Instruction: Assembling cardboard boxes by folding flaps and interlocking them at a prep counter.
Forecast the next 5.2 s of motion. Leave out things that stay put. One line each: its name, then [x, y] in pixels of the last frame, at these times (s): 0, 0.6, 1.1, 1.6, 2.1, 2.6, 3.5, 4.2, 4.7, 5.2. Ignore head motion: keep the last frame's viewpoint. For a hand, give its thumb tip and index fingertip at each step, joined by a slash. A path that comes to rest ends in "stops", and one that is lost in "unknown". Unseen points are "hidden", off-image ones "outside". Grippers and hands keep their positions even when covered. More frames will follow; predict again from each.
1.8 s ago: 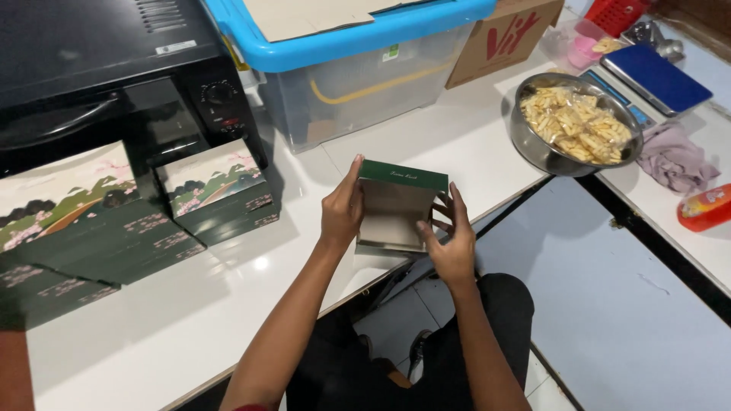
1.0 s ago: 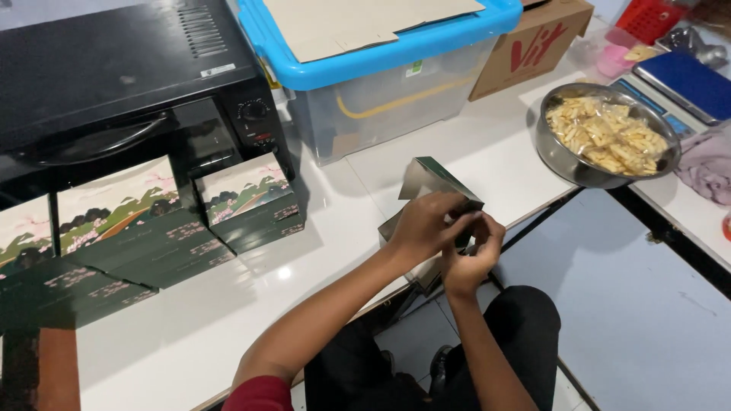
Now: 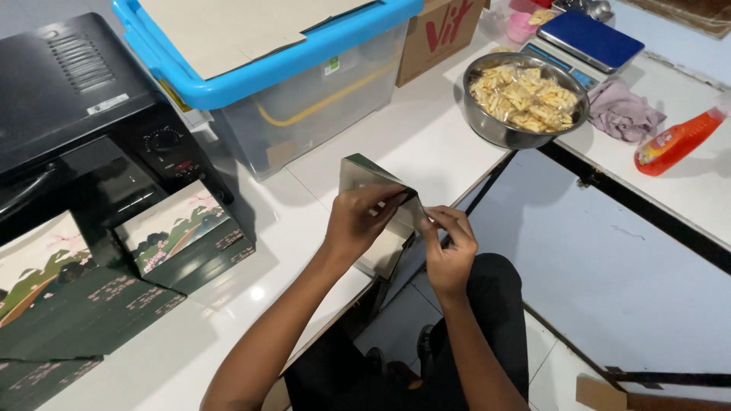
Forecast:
green cardboard box with landscape-print lid: [379, 217] [377, 215] [379, 216] [380, 218] [380, 204] [371, 206] [371, 207] [363, 212] [350, 208] [351, 220]
left hand: [402, 197]/[407, 187] [413, 209]/[420, 202] [416, 213]/[421, 203] [414, 211]/[418, 201] [411, 209]/[420, 204] [332, 195]/[345, 181] [332, 205]/[329, 184] [322, 209]/[324, 193] [314, 203]/[315, 195] [315, 231]/[309, 209]
right hand: [425, 216]/[425, 210] [427, 216]/[428, 211] [427, 214]/[425, 216] [399, 228]/[418, 191] [400, 225]/[415, 172] [407, 214]/[408, 174] [401, 211]/[410, 191] [394, 206]/[392, 190] [387, 205]/[385, 191] [388, 200]/[389, 188]

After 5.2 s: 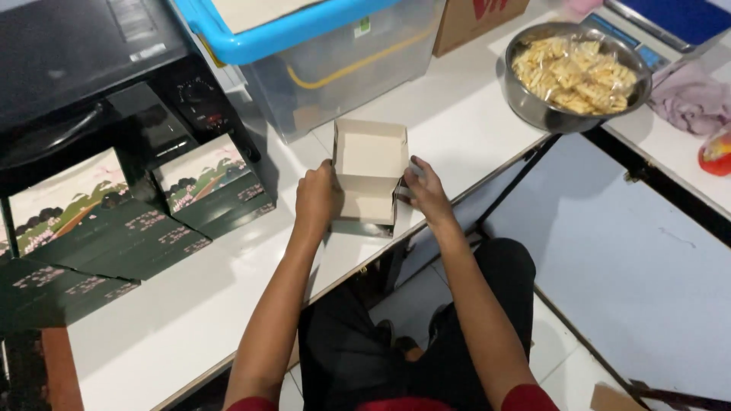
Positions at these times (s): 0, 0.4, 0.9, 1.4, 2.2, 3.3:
green cardboard box with landscape-print lid: [368, 183] [364, 184] [365, 206] [364, 203] [364, 203] [370, 212]
left hand: [333, 190]/[329, 169] [328, 188]/[326, 168] [322, 193]/[336, 177] [315, 192]/[320, 171] [318, 236]/[319, 176] [349, 246]/[327, 211]
right hand: [406, 166]/[411, 157] [401, 179]/[395, 146] [402, 198]/[397, 181] [405, 209]/[394, 168] [418, 211]/[406, 162] [387, 235]/[389, 194]

